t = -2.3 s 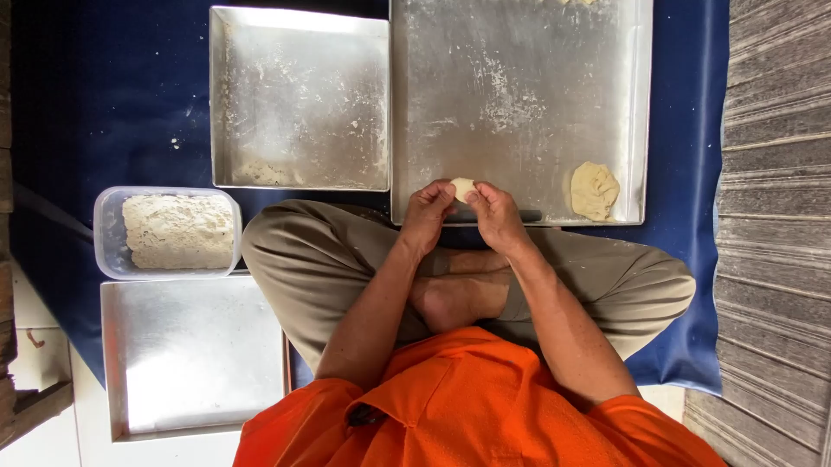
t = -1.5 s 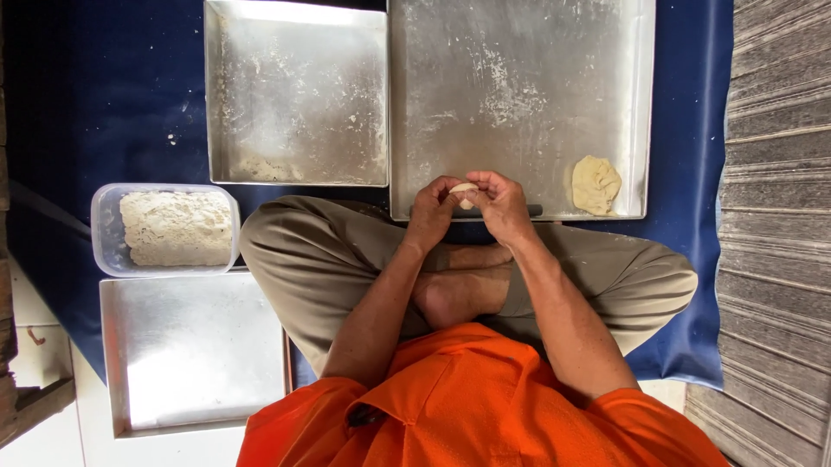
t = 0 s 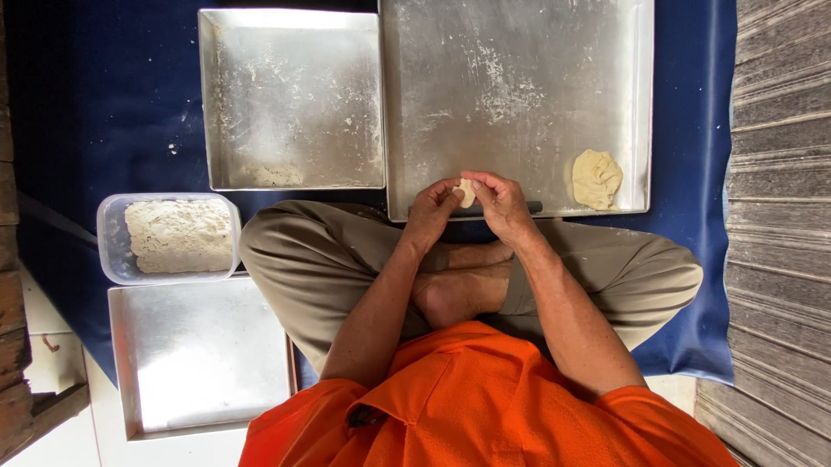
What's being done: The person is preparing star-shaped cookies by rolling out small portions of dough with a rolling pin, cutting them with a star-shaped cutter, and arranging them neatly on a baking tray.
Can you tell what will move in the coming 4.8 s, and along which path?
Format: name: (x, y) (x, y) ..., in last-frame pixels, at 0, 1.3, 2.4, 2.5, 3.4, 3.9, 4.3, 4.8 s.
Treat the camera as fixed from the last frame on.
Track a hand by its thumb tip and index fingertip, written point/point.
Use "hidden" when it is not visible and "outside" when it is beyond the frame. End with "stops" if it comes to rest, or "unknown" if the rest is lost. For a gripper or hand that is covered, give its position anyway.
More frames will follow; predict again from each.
small piece of dough: (465, 193) (448, 151) stops
dark gray rolling pin: (474, 210) (472, 203) (485, 169) (484, 166) (474, 134) (475, 143) (476, 155) (465, 171)
left hand: (461, 191)/(464, 185) (447, 171)/(445, 173) (442, 179)/(441, 151) (445, 188)/(440, 150) (449, 157)/(438, 109) (450, 175)/(448, 114) (433, 158)/(436, 147) (429, 178)/(433, 154)
right hand: (474, 183)/(466, 176) (478, 200)/(474, 194) (486, 174)/(482, 162) (483, 171)/(477, 157) (478, 123)/(477, 95) (485, 105)/(487, 93) (485, 163)/(484, 147) (473, 176)/(468, 156)

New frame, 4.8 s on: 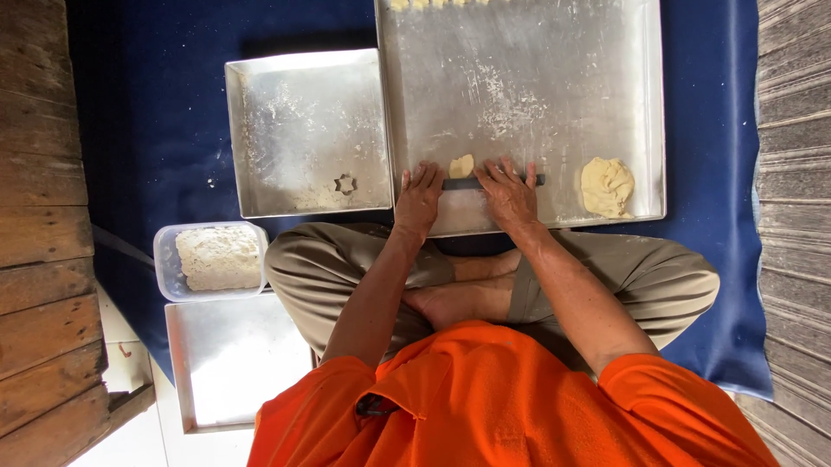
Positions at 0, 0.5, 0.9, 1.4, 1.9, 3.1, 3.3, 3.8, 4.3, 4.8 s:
dark gray rolling pin: (473, 183) (472, 172) (470, 156) (468, 132) (469, 138) (469, 151) (470, 155) (471, 161) (476, 176) (475, 167)
left hand: (441, 191)/(442, 168) (447, 167)/(439, 141) (443, 137)/(439, 110) (441, 97)/(433, 70) (443, 113)/(435, 99) (447, 150)/(437, 129) (446, 165)/(438, 136) (425, 193)/(435, 148) (429, 216)/(439, 176) (431, 201)/(436, 160)
right hand: (482, 187)/(475, 168) (476, 165)/(482, 144) (476, 135)/(478, 107) (477, 93)/(477, 62) (481, 105)/(479, 93) (484, 141)/(487, 122) (479, 156)/(485, 133) (472, 180)/(488, 143) (480, 207)/(494, 170) (478, 185)/(493, 154)

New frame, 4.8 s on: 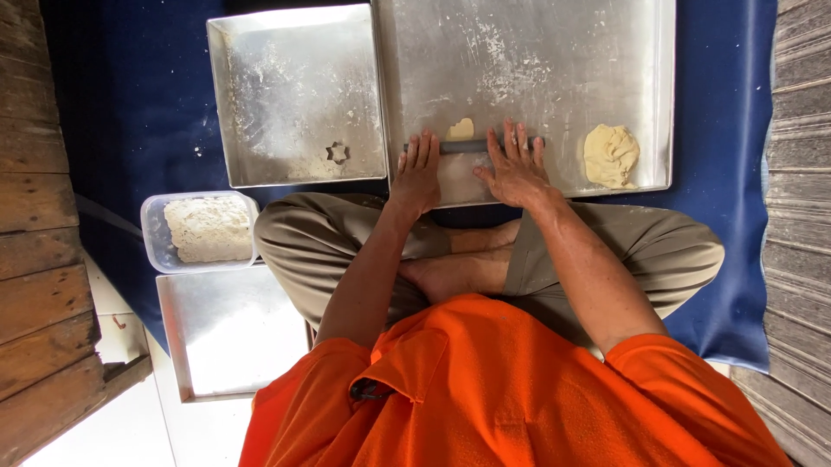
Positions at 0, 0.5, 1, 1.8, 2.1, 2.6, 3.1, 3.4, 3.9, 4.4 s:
dark gray rolling pin: (474, 145) (472, 124) (466, 119) (466, 125) (465, 115) (473, 114) (471, 130) (476, 141) (475, 158) (473, 120)
left hand: (427, 181)/(433, 137) (421, 152)/(432, 99) (409, 142)/(430, 88) (439, 145)/(434, 106) (442, 117)/(432, 93) (443, 109)/(433, 104) (425, 156)/(429, 121) (424, 178)/(431, 144) (430, 183)/(436, 147) (422, 148)/(429, 113)
right hand: (476, 164)/(493, 131) (477, 124)/(491, 92) (478, 101)/(487, 75) (477, 124)/(487, 92) (479, 102)/(491, 69) (494, 125)/(494, 106) (486, 151)/(493, 111) (489, 169)/(494, 133) (510, 160)/(499, 148) (503, 128)/(495, 103)

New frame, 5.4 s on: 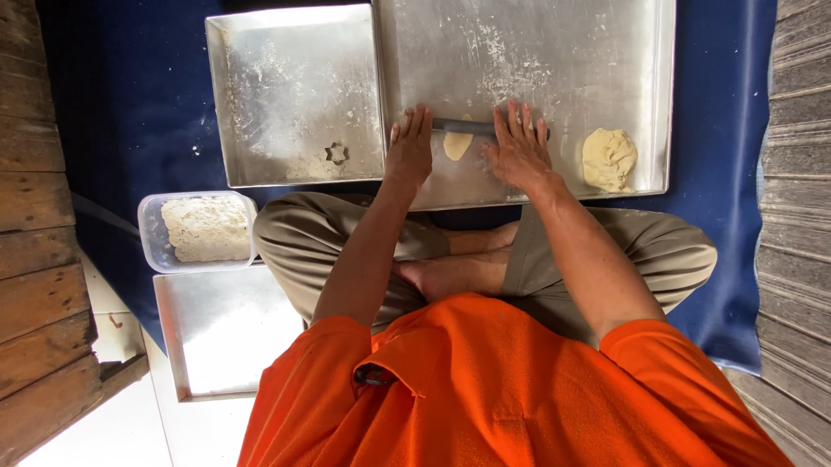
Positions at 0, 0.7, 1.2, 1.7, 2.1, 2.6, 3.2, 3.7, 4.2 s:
dark gray rolling pin: (476, 128) (477, 142) (478, 146) (475, 134) (480, 137) (481, 135) (484, 143) (471, 167) (473, 178)
left hand: (419, 149)/(430, 110) (425, 162)/(436, 123) (424, 183)/(431, 147) (423, 162)/(431, 115) (424, 178)/(432, 133) (426, 168)/(434, 121) (431, 179)/(438, 131) (420, 194)/(434, 164) (429, 194)/(440, 181)
right hand: (489, 141)/(500, 109) (483, 167)/(500, 134) (487, 183)/(502, 148) (481, 149)/(503, 113) (483, 168)/(504, 131) (479, 159)/(506, 121) (486, 168)/(509, 131) (492, 153)/(470, 113) (471, 122)/(471, 120)

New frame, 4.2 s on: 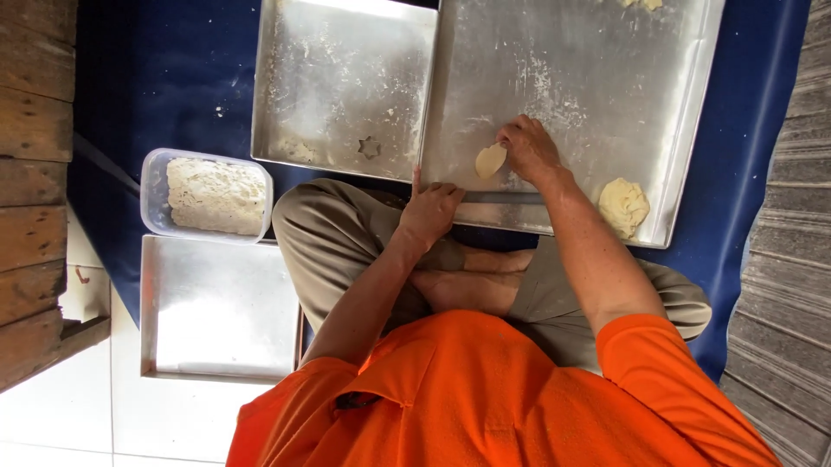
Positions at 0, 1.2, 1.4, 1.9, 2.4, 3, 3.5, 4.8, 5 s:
small piece of dough: (491, 160) (494, 179) (492, 171) (376, 84) (353, 65) stops
dark gray rolling pin: (493, 197) (496, 202) (497, 204) (491, 197) (482, 188) (481, 183) (484, 181) (475, 186) (475, 186)
metal star-shaped cookie cutter: (369, 148) (369, 148) (369, 148) (369, 148) (368, 113) (366, 71) (359, 63) stops
left hand: (447, 203)/(459, 193) (457, 188)/(464, 168) (452, 182)/(460, 166) (464, 186)/(471, 173) (452, 185)/(463, 172) (456, 185)/(463, 173) (457, 181)/(464, 169) (344, 54)/(346, 53) (340, 53)/(344, 55)
right hand: (501, 144)/(502, 142) (512, 172)/(506, 171) (518, 165)/(513, 158) (391, 73)/(386, 70) (365, 121)/(351, 101) (362, 83)/(358, 53) (355, 77)/(356, 45) (363, 53)/(368, 57) (364, 54)/(366, 59)

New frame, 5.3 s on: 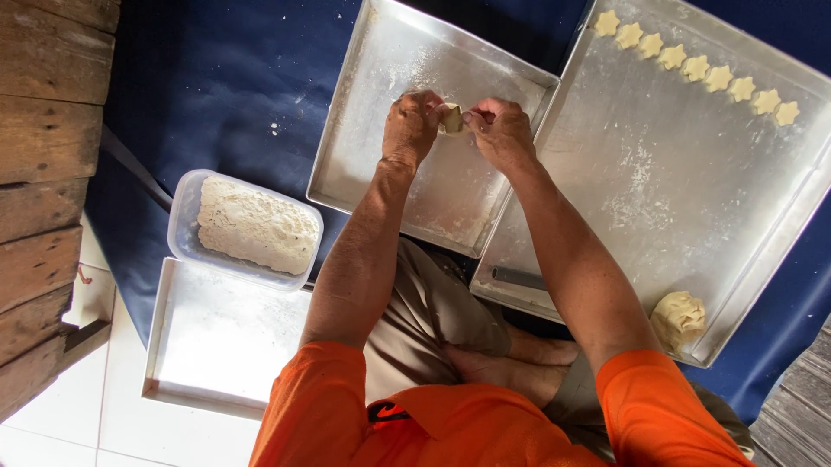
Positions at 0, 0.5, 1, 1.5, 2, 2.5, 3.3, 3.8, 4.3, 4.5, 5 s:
small piece of dough: (449, 119) (450, 128) (449, 126) (448, 128) (442, 123) (442, 118) (444, 104) (433, 165) (435, 182) (436, 181) (448, 183)
metal star-shaped cookie cutter: (451, 118) (450, 126) (451, 123) (452, 123) (447, 117) (449, 113) (452, 101) (441, 159) (436, 175) (437, 174) (451, 179)
left hand: (443, 110)/(442, 109) (444, 116)/(435, 118) (441, 123)/(439, 107) (422, 105)/(429, 87) (405, 117)/(423, 80) (404, 111)/(423, 78) (405, 104)/(424, 74) (410, 108)/(422, 85) (427, 170)/(430, 162) (431, 178)/(433, 159) (440, 172)/(440, 168)
right hand: (467, 117)/(469, 116) (464, 126)/(472, 123) (467, 125)/(473, 121) (450, 140)/(457, 115) (443, 135)/(452, 109) (447, 131)/(454, 105) (448, 117)/(457, 92) (441, 178)/(443, 159) (448, 193)/(454, 193) (450, 191)/(452, 192) (461, 185)/(459, 182)

